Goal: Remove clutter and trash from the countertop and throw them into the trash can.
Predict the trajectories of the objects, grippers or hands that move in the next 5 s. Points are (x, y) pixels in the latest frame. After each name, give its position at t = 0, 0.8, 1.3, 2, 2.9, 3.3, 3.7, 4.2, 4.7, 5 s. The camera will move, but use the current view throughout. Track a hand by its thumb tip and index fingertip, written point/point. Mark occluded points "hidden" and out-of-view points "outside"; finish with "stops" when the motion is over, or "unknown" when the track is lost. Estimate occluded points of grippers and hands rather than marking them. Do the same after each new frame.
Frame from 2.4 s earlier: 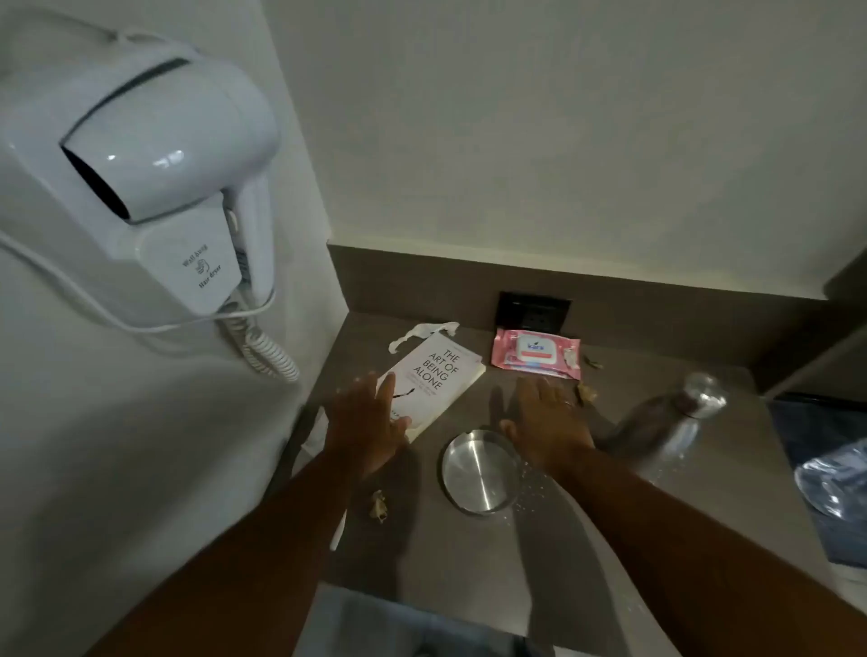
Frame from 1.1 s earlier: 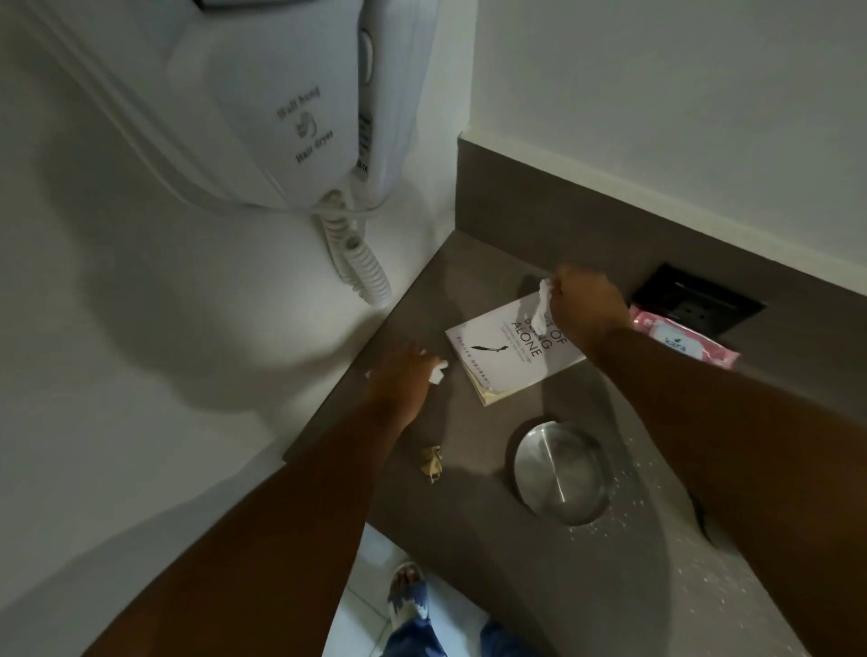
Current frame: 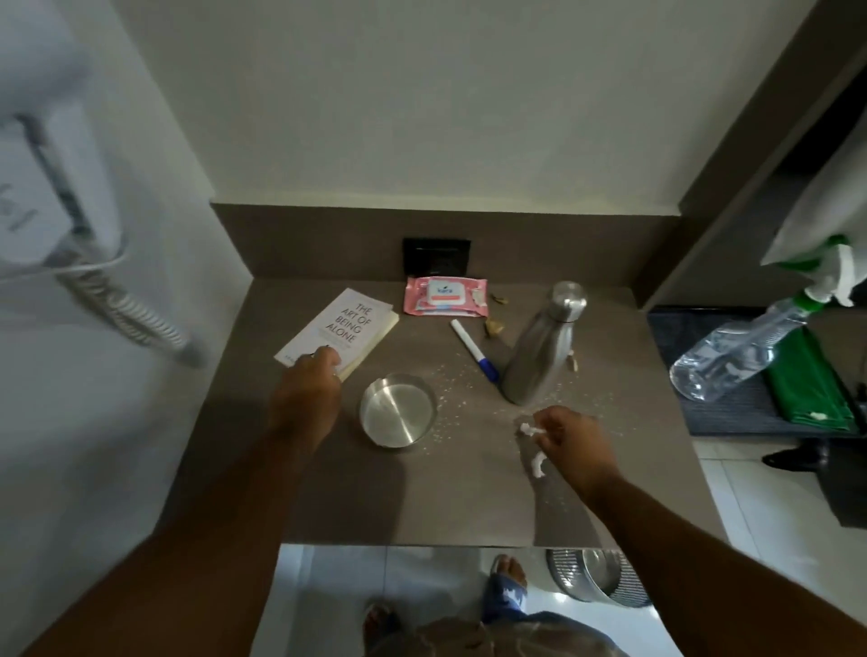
twisted white tissue: (534, 447) (578, 319) hidden hidden hidden (616, 413) (768, 583) (778, 601) hidden hidden
crumpled white tissue: hidden hidden hidden hidden hidden (504, 448) (660, 596) (640, 574) (632, 565) (690, 562)
small thin brown scrap: (499, 298) (499, 298) (498, 277) (538, 308) (558, 319) (594, 387) (710, 535) (737, 560) hidden hidden
left hand: (336, 372)/(334, 365) (511, 321)/(490, 318) (468, 310)/(461, 309) (477, 293)/(481, 277) (457, 279)/(454, 281) (499, 399)/(506, 403) (659, 558)/(661, 560) (710, 584)/(709, 587) (622, 554)/(608, 546) (688, 574)/(673, 558)
right hand: (534, 435)/(530, 426) (565, 346)/(560, 345) (509, 290)/(506, 292) (552, 314)/(547, 318) (565, 335)/(561, 340) (604, 411)/(597, 405) (717, 565)/(718, 564) (744, 580)/(744, 582) (647, 571)/(638, 560) (723, 583)/(701, 566)

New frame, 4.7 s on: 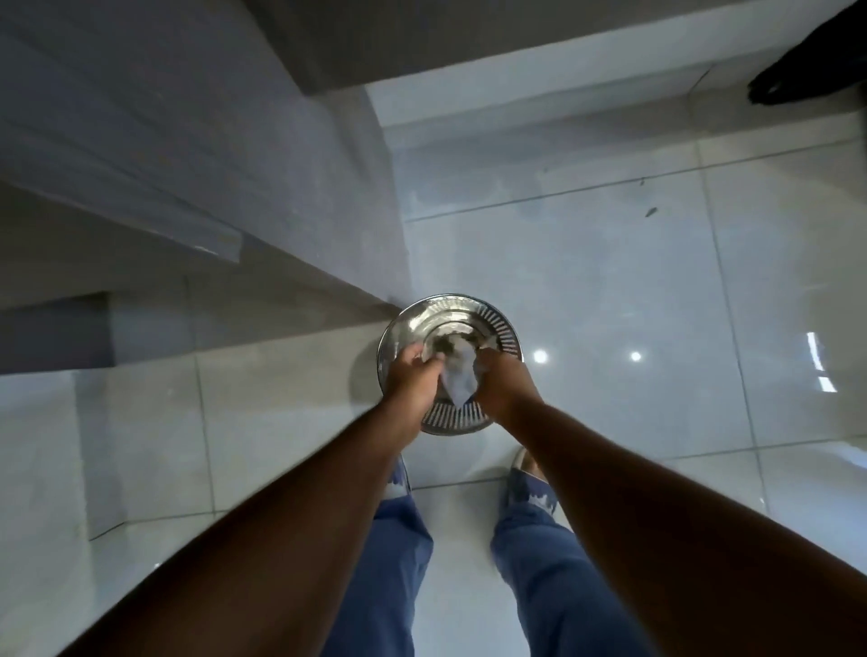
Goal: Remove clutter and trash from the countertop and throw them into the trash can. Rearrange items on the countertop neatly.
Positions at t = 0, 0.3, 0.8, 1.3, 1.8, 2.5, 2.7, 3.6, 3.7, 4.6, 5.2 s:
crumpled white tissue: (459, 373) (457, 392) hidden hidden hidden hidden hidden hidden hidden hidden hidden
left hand: (438, 359)/(427, 349) (432, 425)/(425, 386) unknown
right hand: (478, 379)/(476, 361) (504, 442)/(479, 399) unknown

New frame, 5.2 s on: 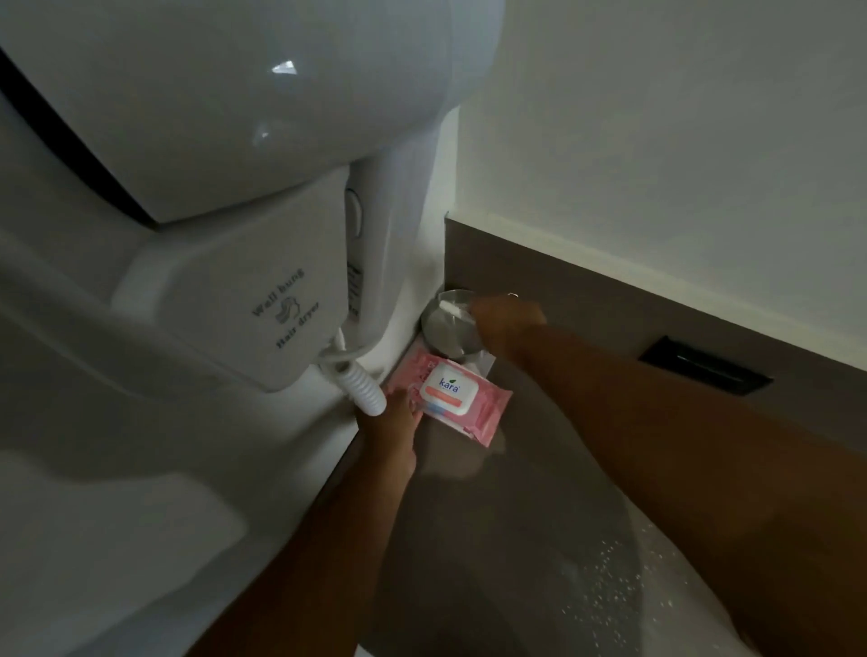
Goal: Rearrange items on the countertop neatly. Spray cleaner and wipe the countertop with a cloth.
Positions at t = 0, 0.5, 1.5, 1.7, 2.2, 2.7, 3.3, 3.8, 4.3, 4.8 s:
stainless steel water bottle: hidden hidden outside (787, 462) (559, 305) (558, 330) stops
left hand: (408, 394)/(394, 391) (420, 393)/(413, 390) outside (821, 548)/(764, 465) (584, 355)/(542, 310) (572, 409)/(510, 362) outside outside outside (500, 611)/(482, 537)
right hand: (479, 333)/(470, 318) (479, 299)/(475, 300) outside (860, 500)/(853, 442) (578, 280)/(575, 239) (637, 394)/(681, 336) outside outside unknown

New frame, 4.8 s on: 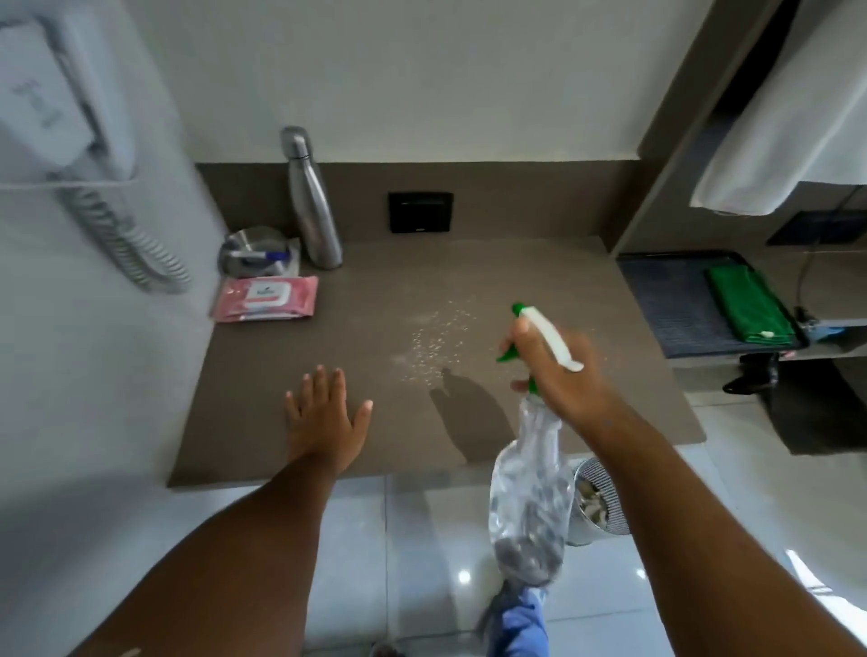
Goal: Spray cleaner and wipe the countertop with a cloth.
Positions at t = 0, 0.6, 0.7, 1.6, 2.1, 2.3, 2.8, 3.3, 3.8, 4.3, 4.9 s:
clear spray bottle with green and white nozzle: (534, 467) (471, 537) (484, 528) (711, 241) (746, 222) (744, 229) (716, 261) stops
green cloth: (749, 303) (749, 303) (749, 303) (749, 303) (749, 303) (749, 303) (758, 292) (781, 299) (656, 268) (598, 287) (624, 320)
left hand: (364, 405)/(335, 375) (363, 403)/(337, 373) (363, 403)/(336, 373) (540, 309)/(509, 278) (607, 279)/(584, 258) (606, 278)/(583, 256) (604, 281)/(580, 260) (607, 280)/(583, 259) (553, 276)/(539, 255) (494, 278)/(474, 260) (493, 276)/(475, 257)
right hand: (510, 331)/(501, 360) (465, 404)/(482, 430) (480, 396)/(495, 421) (718, 159)/(735, 166) (756, 177)/(765, 174) (740, 212)/(771, 185) (748, 310)/(752, 325) (773, 294)/(784, 295) (667, 301)/(663, 310) (567, 281)/(568, 257) (611, 318)/(620, 286)

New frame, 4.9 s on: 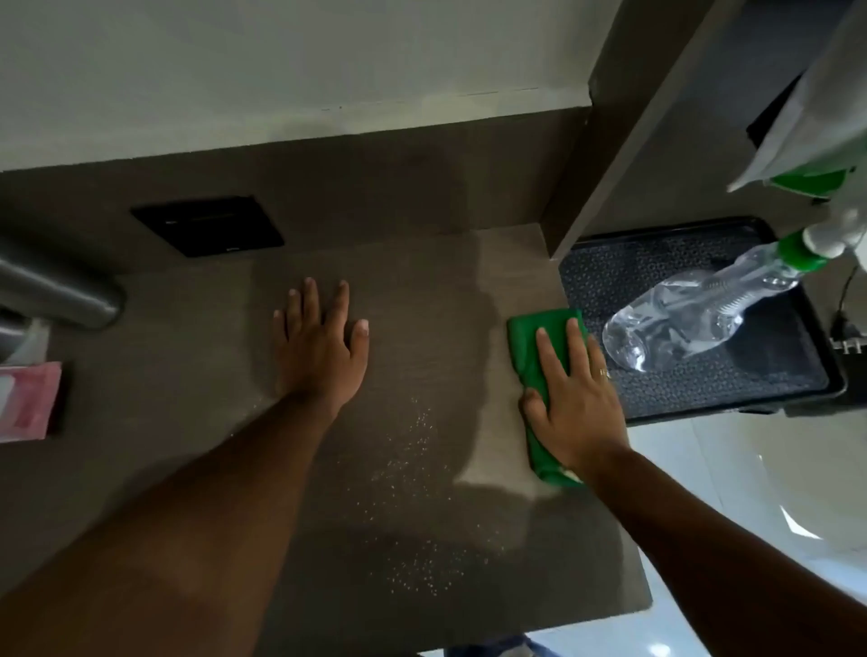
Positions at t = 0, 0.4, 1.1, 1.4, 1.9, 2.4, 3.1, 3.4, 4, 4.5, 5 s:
green cloth: (555, 393) (414, 543) (475, 553) (534, 388) (440, 468) (185, 571) (113, 556) (372, 572) (448, 587) (377, 490) (421, 353)
left hand: (358, 321)/(335, 285) (358, 327)/(337, 290) (360, 332)/(341, 294) (361, 328)/(339, 292) (148, 481)/(112, 455) (61, 535)/(6, 522) (66, 549)/(14, 530) (66, 545)/(18, 526) (63, 546)/(4, 528) (72, 541)/(8, 527) outside
right hand: (536, 389)/(557, 329) (388, 574)/(373, 503) (475, 558)/(484, 492) (498, 367)/(519, 320) (421, 462)/(408, 407) (162, 617)/(133, 566) (121, 560)/(113, 499) (347, 551)/(380, 490) (427, 609)/(446, 528) (328, 484)/(350, 424) (409, 352)/(434, 304)

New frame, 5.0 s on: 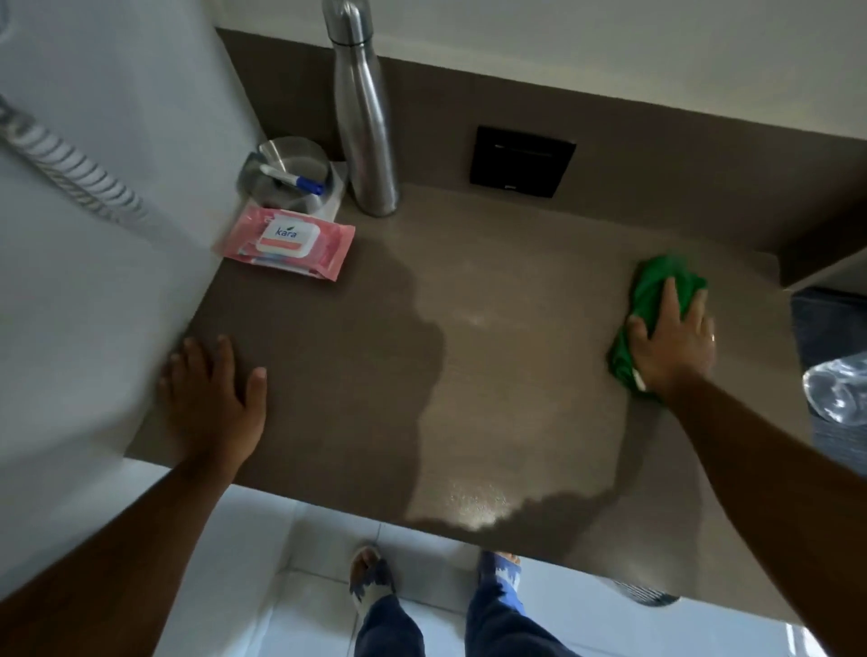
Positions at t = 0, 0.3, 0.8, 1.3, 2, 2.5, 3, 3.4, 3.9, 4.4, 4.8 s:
green cloth: (658, 322) (425, 291) (499, 297) (461, 303) (415, 356) (339, 427) (252, 368) (268, 320) (274, 318) (325, 349) (213, 416)
left hand: (254, 372)/(212, 345) (253, 369)/(215, 340) (255, 372)/(218, 339) (255, 372)/(220, 341) (254, 375)/(220, 344) (345, 412)/(295, 367) (255, 351)/(229, 301) (271, 310)/(244, 259) (270, 318)/(229, 275) (326, 338)/(306, 286) (211, 414)/(184, 360)
right hand: (635, 320)/(671, 287) (401, 319)/(394, 272) (482, 306)/(491, 260) (442, 311)/(438, 264) (387, 376)/(387, 322) (375, 382)/(374, 337) (354, 390)/(372, 340) (352, 391)/(369, 340) (355, 391)/(372, 344) (361, 383)/(381, 339) (356, 385)/(379, 338)

